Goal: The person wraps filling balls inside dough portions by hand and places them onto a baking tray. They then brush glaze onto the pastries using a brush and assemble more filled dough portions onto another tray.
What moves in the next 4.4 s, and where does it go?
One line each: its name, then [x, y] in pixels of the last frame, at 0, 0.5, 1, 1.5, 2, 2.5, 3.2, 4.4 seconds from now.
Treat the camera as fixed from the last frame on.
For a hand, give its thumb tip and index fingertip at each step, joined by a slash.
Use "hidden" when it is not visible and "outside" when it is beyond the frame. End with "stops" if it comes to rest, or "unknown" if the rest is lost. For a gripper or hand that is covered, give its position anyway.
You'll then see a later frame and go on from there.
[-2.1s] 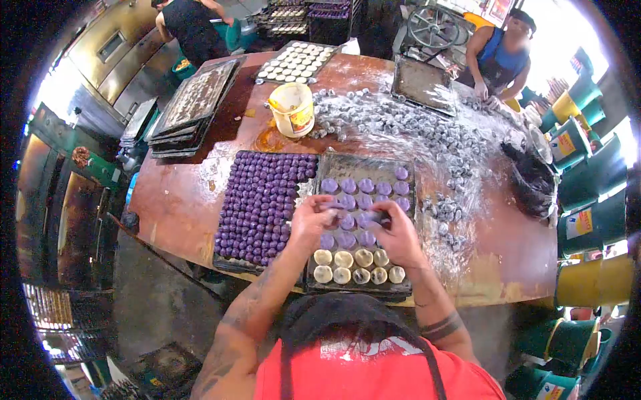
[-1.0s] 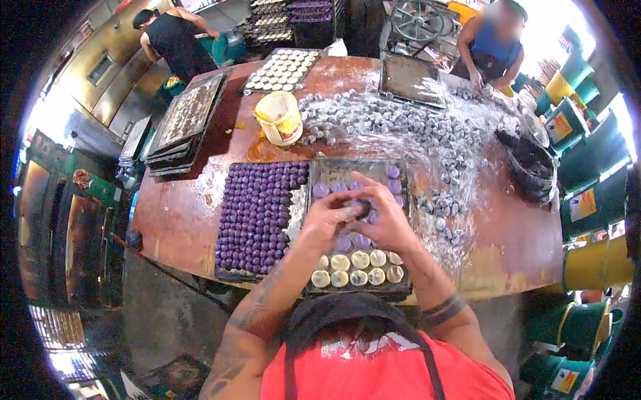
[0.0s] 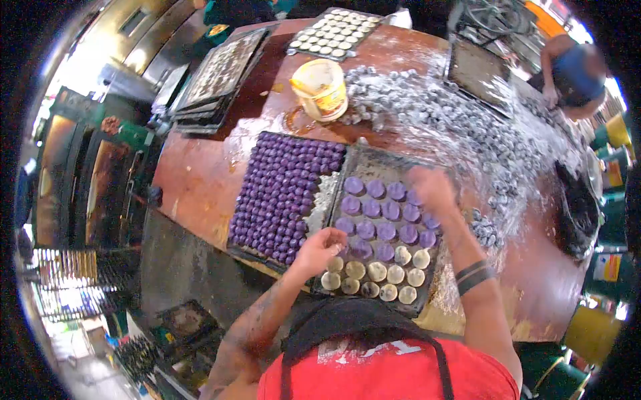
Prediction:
purple dough pastry: hidden [443, 209] [372, 248] [378, 233] [398, 232] [398, 169] stops
purple dough pastry: hidden hidden hidden hidden hidden hidden [493, 221] [372, 244]
left hand: [335, 246]/[339, 233] [325, 218]/[321, 211] [370, 243]/[375, 230] [376, 233]/[375, 219] [389, 241]/[396, 230] [372, 221]/[363, 194] [306, 248]/[301, 238] [360, 244]/[365, 234]
right hand: [411, 189]/[414, 179] [436, 212]/[442, 202] [376, 251]/[383, 229] [388, 243]/[387, 228] [380, 236]/[388, 222] [401, 173]/[407, 159] [495, 218]/[496, 211] [380, 242]/[381, 229]

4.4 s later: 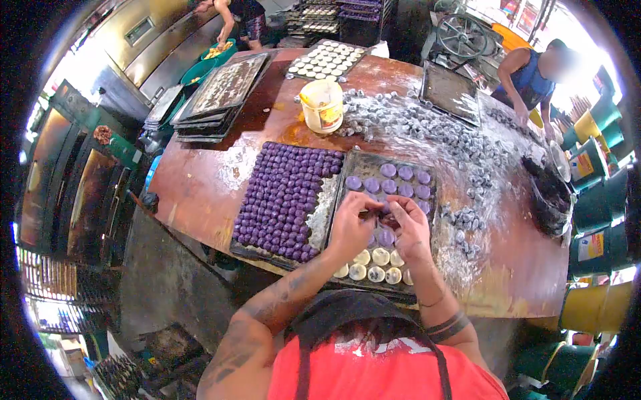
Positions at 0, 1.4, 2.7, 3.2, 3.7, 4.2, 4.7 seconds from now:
purple dough pastry: [386, 208] [371, 167] stops
purple dough pastry: hidden hidden [390, 218] [393, 198] [392, 202] [355, 165] [354, 164]
left hand: [372, 216]/[376, 206] [327, 211]/[323, 200] [380, 220]/[380, 212] [390, 205]/[390, 195] [386, 203]/[391, 203] [338, 195]/[338, 190] [345, 200]/[338, 188]
right hand: [391, 208]/[389, 200] [362, 185]/[367, 166] [389, 223]/[390, 207] [402, 203]/[402, 195] [382, 209]/[386, 193] [357, 162]/[357, 159] [368, 166]/[362, 159]

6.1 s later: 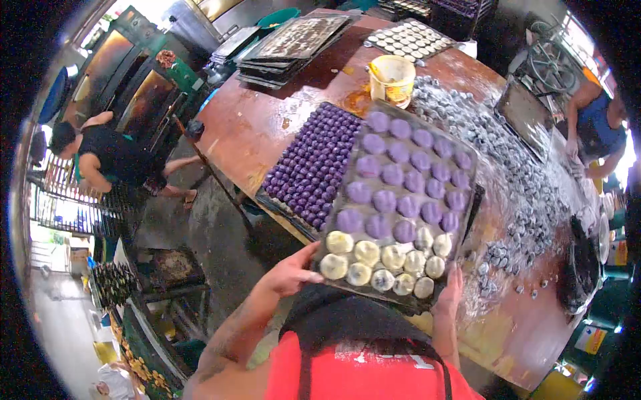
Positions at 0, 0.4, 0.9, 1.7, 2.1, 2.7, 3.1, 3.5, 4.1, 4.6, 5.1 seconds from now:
baking tray of purple and white pastries: [399, 207] [260, 165] [236, 139] [243, 131] stops
yellow plastic glaze tub: [392, 82] [392, 82] [400, 89] [376, 69] [389, 85] [391, 85] stops
yellow-handled pastry brush: [377, 72] [377, 72] [381, 61] [388, 41] [381, 48] [388, 54] [372, 62] [285, 85] [234, 88] [226, 83] [224, 88]
purple dough pastry: [443, 147] [262, 102] [226, 104] [233, 101] stops
purple dough pastry: [423, 138] [242, 108] [215, 111] [223, 110] stops
purple dough pastry: [401, 129] [223, 113] [202, 117] [215, 119] stops
purple dough pastry: [378, 122] [207, 121] [192, 124] [207, 128] stops
left hand: [322, 281]/[329, 243] [203, 240]/[206, 215] [211, 181]/[208, 168] [354, 76]/[357, 66] [372, 83]/[374, 75] [373, 81]/[374, 73] [372, 76]/[371, 73] [249, 130]/[248, 124] [200, 226]/[199, 224] [209, 270]/[212, 272] [213, 256]/[213, 256]
right hand: [455, 268]/[452, 262] [360, 128]/[373, 122] [400, 86]/[403, 84] [389, 46]/[403, 56] [381, 55]/[391, 61] [388, 55]/[398, 54] [380, 63]/[391, 65] [299, 80]/[302, 83] [236, 85]/[244, 86] [224, 87]/[229, 85] [220, 85]/[229, 84]

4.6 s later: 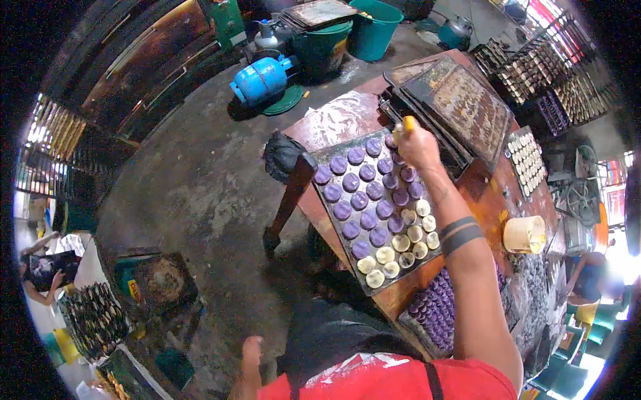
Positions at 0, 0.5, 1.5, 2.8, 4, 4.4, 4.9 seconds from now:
empty dark baking tray: [494, 333] [494, 333] [494, 333] [494, 333] [494, 333] [483, 345] [480, 339]
yellow-handled pastry brush: [404, 135] [395, 138] [368, 232] [431, 164] [547, 236] [541, 250] [541, 250]
long wooden oven paddle: [288, 200] [288, 200] [293, 189] [219, 163] stops
left hand: [259, 340]/[261, 340] [264, 324]/[262, 322] [304, 194]/[287, 176] [292, 293]/[287, 285] [298, 270]/[295, 261] [379, 312]/[375, 302] [456, 341]/[456, 338]
right hand: [391, 134]/[397, 134] [387, 126]/[396, 130] [377, 245]/[375, 240] [430, 153]/[438, 153] [558, 248]/[558, 242] [520, 323]/[523, 320] [503, 355]/[508, 351]

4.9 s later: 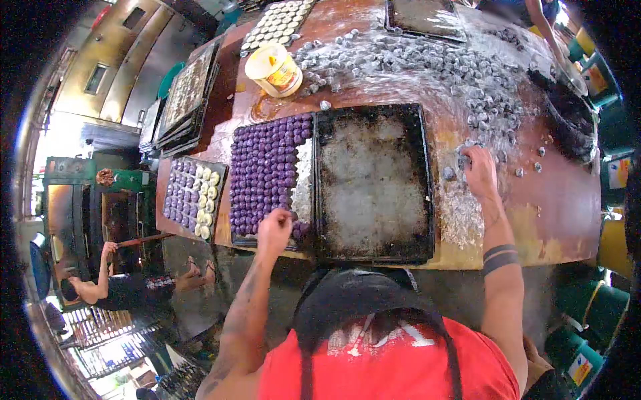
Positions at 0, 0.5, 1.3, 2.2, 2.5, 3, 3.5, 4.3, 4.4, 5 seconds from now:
purple dough pastry: [464, 158] [478, 194] [331, 206] [413, 205] [425, 231] [415, 244] stops
purple dough pastry: hidden hidden hidden hidden hidden hidden [405, 190] [374, 178] [376, 178] [405, 194]
dark purple filling ball: [283, 217] [307, 201] hidden hidden hidden hidden hidden hidden hidden hidden
left hand: [289, 220]/[287, 217] [312, 206]/[311, 197] [317, 207]/[325, 192] [411, 208]/[414, 201] [407, 238]/[403, 203] [358, 243]/[358, 237] [327, 202]/[327, 193] [368, 178]/[368, 164] [373, 184]/[370, 166] [401, 194]/[406, 187]
right hand: [467, 163]/[466, 152] [479, 197]/[476, 202] [323, 209]/[326, 196] [392, 212]/[401, 195] [421, 233]/[426, 224] [432, 216]/[433, 202] [404, 194]/[402, 183] [381, 175]/[385, 161] [386, 175]/[387, 162] [389, 198]/[398, 182]

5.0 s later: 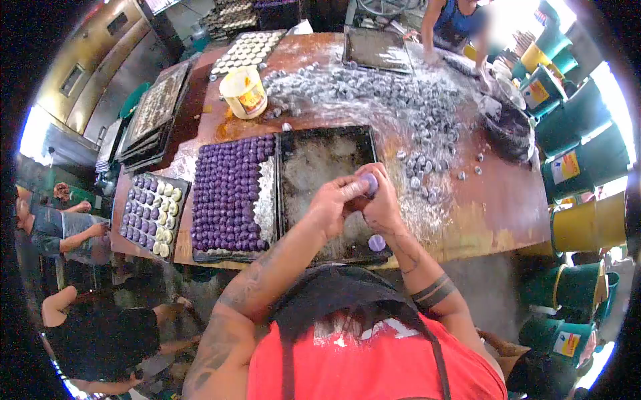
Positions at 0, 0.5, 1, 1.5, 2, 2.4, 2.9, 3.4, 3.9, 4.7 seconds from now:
purple dough pastry: [368, 184] [377, 222] [374, 226] [374, 226] [374, 226] [374, 226] [374, 226] [374, 226] [374, 226] hidden
purple dough pastry: hidden hidden [416, 185] [328, 196] [352, 185] [345, 169] [366, 182] [371, 208] [372, 209] hidden
purple dough pastry: hidden hidden hidden hidden hidden hidden hidden hidden [426, 186] [332, 190]
dark purple filling ball: hidden hidden [255, 228] [313, 195] hidden hidden hidden hidden hidden hidden
left hand: [364, 185]/[367, 182] [344, 215]/[334, 195] [265, 240]/[262, 239] [318, 197]/[318, 187] [342, 184]/[341, 175] [342, 171]/[340, 161] [361, 184]/[364, 180] [338, 225]/[330, 206] [256, 228]/[251, 225] [323, 190]/[326, 179]
right hand: [352, 194]/[360, 178] [378, 223]/[383, 210] [415, 188]/[417, 177] [331, 201]/[327, 187] [350, 185]/[350, 178] [350, 184]/[347, 161] [349, 197]/[358, 179] [371, 211]/[373, 194] [427, 189]/[424, 183] [334, 194]/[331, 174]

